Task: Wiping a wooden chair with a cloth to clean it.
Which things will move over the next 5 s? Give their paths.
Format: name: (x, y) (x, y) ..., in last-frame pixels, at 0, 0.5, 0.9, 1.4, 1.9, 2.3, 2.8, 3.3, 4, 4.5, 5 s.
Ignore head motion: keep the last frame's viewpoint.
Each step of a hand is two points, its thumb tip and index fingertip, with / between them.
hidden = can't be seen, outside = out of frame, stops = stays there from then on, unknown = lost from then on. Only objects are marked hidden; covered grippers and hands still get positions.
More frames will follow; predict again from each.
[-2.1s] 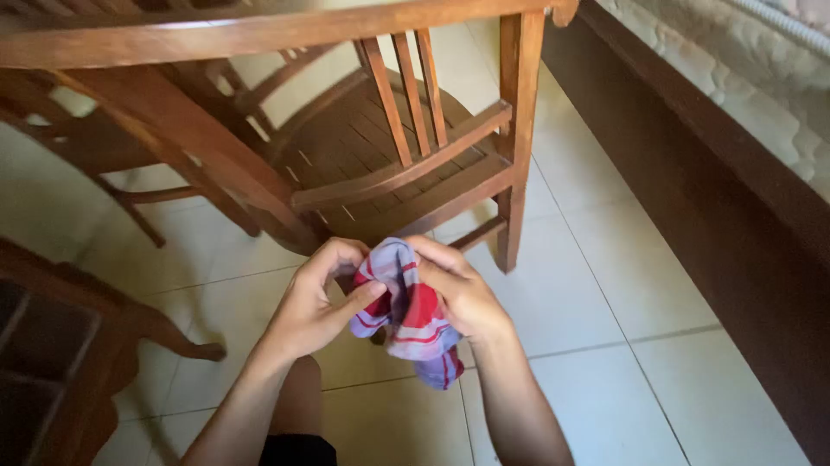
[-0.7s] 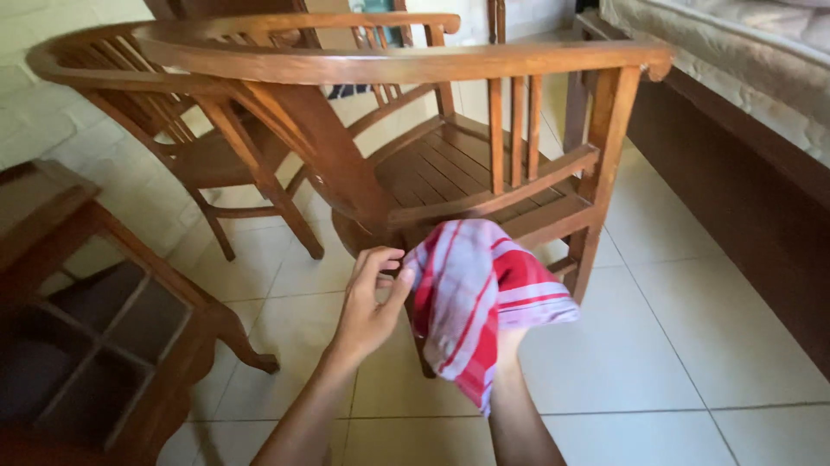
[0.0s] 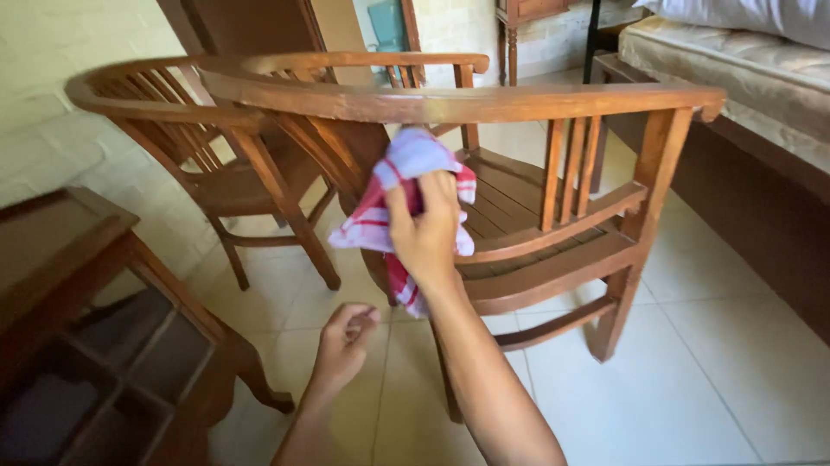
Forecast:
red and white checked cloth: (405, 194) (408, 188) (408, 200) (403, 205) (392, 176) (396, 169) (400, 166) (407, 215) (452, 272) (509, 265) (530, 253)
left hand: (376, 321)/(375, 315) (361, 334)/(363, 334) (373, 344)/(373, 343) (369, 396)/(366, 394) (369, 397)/(364, 400) (368, 393)/(362, 393) (358, 390)/(356, 391) (363, 391)/(359, 388) (401, 332)/(392, 312) (405, 311)/(402, 312) (412, 302)/(397, 280)
right hand: (388, 185)/(392, 164) (391, 195)/(388, 183) (393, 203)/(386, 193) (387, 214)/(378, 204) (373, 177)/(363, 165) (371, 186)/(361, 174) (379, 171)/(373, 159) (394, 215)/(390, 214) (421, 278)/(420, 239) (494, 269)/(479, 242) (501, 265)/(493, 256)

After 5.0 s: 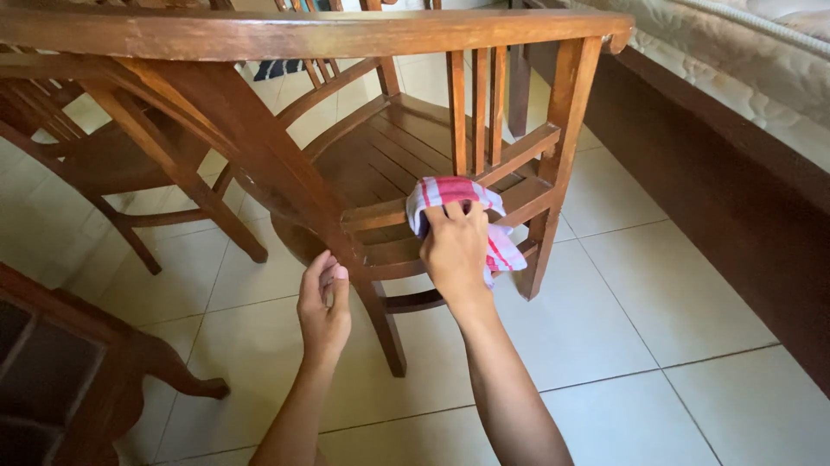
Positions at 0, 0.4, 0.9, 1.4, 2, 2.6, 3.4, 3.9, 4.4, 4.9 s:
red and white checked cloth: (459, 214) (408, 233) (404, 239) (419, 229) (464, 213) (473, 215) (479, 216) (449, 232) (478, 217) (471, 217)
left hand: (343, 274)/(327, 253) (360, 273)/(330, 254) (362, 270)/(338, 259) (361, 281)/(332, 253) (373, 290)/(336, 251) (376, 291)/(340, 255) (368, 289)/(339, 260) (370, 291)/(337, 261) (367, 292)/(340, 261) (364, 293)/(344, 266)
right hand: (431, 228)/(423, 219) (376, 249)/(367, 243) (367, 248)/(364, 242) (395, 239)/(391, 237) (440, 209)/(439, 217) (450, 213)/(453, 227) (464, 239)/(456, 232) (433, 248)/(421, 230) (452, 223)/(442, 196) (454, 226)/(443, 196)

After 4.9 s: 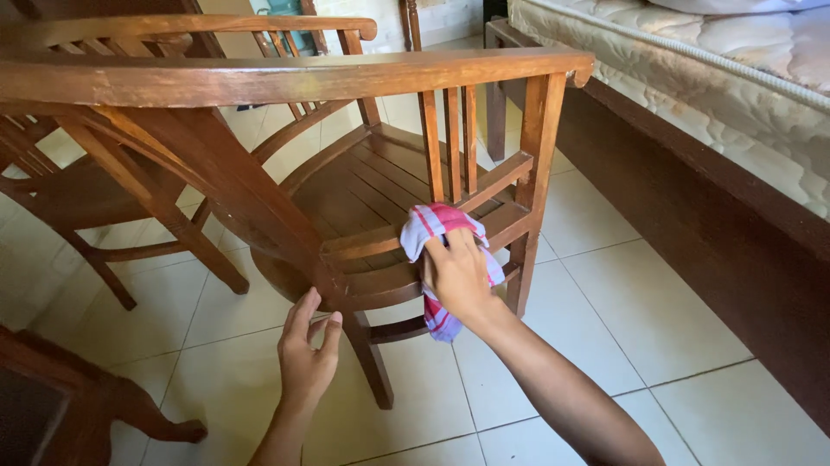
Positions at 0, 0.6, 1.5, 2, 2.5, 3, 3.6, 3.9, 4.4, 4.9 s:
red and white checked cloth: (445, 243) (467, 162) (467, 192) (451, 155) (468, 157) (474, 159) (474, 154) (478, 160) (459, 167) (460, 148)
right hand: (429, 252)/(416, 222) (460, 150)/(463, 131) (459, 161)/(463, 154) (446, 125)/(447, 115) (455, 122)/(457, 117) (453, 133)/(452, 125) (452, 121)/(458, 119) (450, 147)/(456, 136) (441, 144)/(438, 135) (427, 139)/(433, 126)

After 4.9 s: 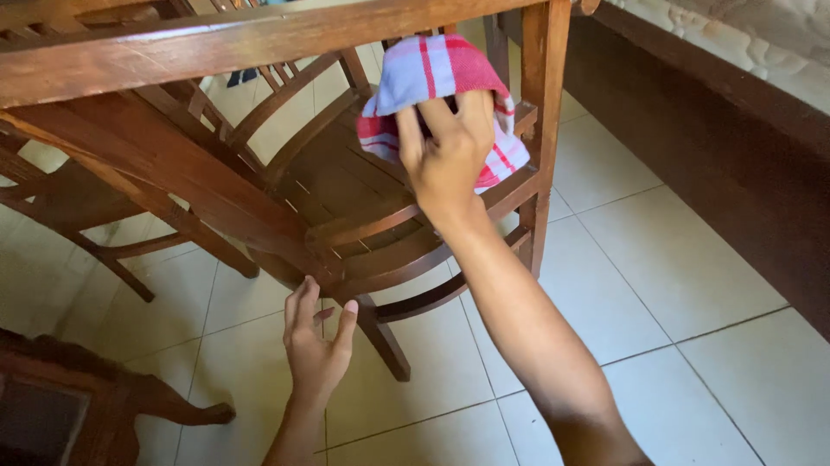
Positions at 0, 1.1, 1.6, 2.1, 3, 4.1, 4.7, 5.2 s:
red and white checked cloth: (438, 104) (448, 112) (447, 132) (457, 167) (479, 192) (460, 202) (475, 185) (511, 152)
right hand: (398, 96)/(404, 80) (425, 80)/(431, 63) (428, 107)/(438, 89) (433, 144)/(438, 132) (473, 152)/(467, 159) (436, 180)/(442, 170) (462, 173)/(450, 159) (483, 136)/(481, 123)

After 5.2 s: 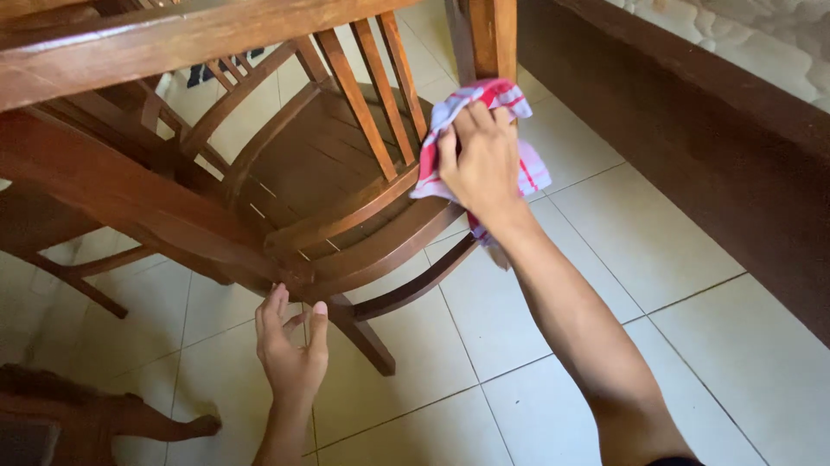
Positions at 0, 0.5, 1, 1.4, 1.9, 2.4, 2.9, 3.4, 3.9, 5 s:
red and white checked cloth: (477, 142) (492, 136) (461, 176) (431, 201) (460, 183) (555, 168) (501, 185) (493, 183) (465, 206) (491, 180)
left hand: (322, 312)/(284, 286) (318, 311)/(285, 287) (315, 314)/(290, 290) (315, 310)/(287, 286) (314, 312)/(287, 287) (312, 314)/(287, 286) (316, 313)/(287, 286) (308, 309)/(280, 282) stops
right hand: (448, 128)/(445, 115) (458, 114)/(457, 105) (433, 159)/(432, 144) (395, 205)/(392, 185) (447, 160)/(441, 140) (548, 134)/(538, 118) (457, 187)/(479, 171) (468, 174)/(479, 154) (438, 202)/(453, 199) (450, 176)/(465, 158)

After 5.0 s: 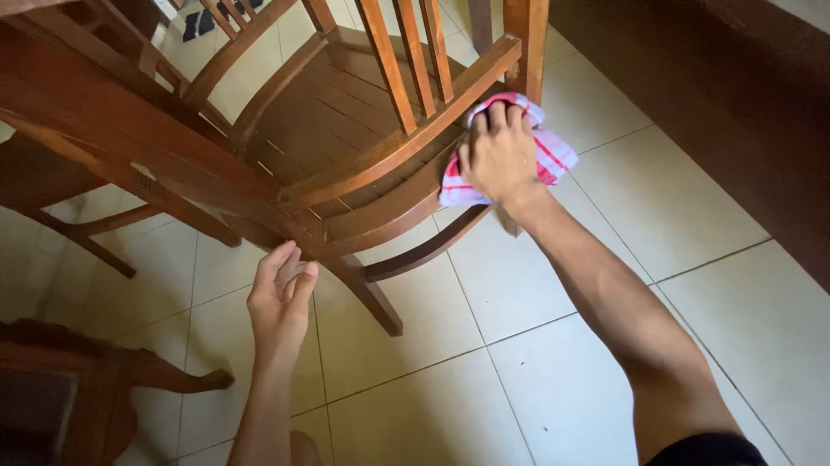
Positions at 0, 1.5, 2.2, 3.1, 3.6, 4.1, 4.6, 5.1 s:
red and white checked cloth: (506, 148) (458, 182) (458, 183) (386, 242) (377, 241) (407, 229) (387, 234) (455, 188)
left hand: (314, 272)/(292, 245) (317, 275)/(288, 248) (306, 265)/(284, 238) (292, 262)/(284, 239) (293, 263)/(287, 241) (297, 265)/(293, 241) (290, 267)/(292, 246) (286, 268)/(290, 246)
right hand: (463, 142)/(480, 124) (432, 180)/(443, 178) (426, 186)/(437, 188) (339, 254)/(350, 251) (335, 253)/(346, 255) (349, 254)/(378, 236) (352, 258)/(355, 249) (428, 217)/(447, 210)

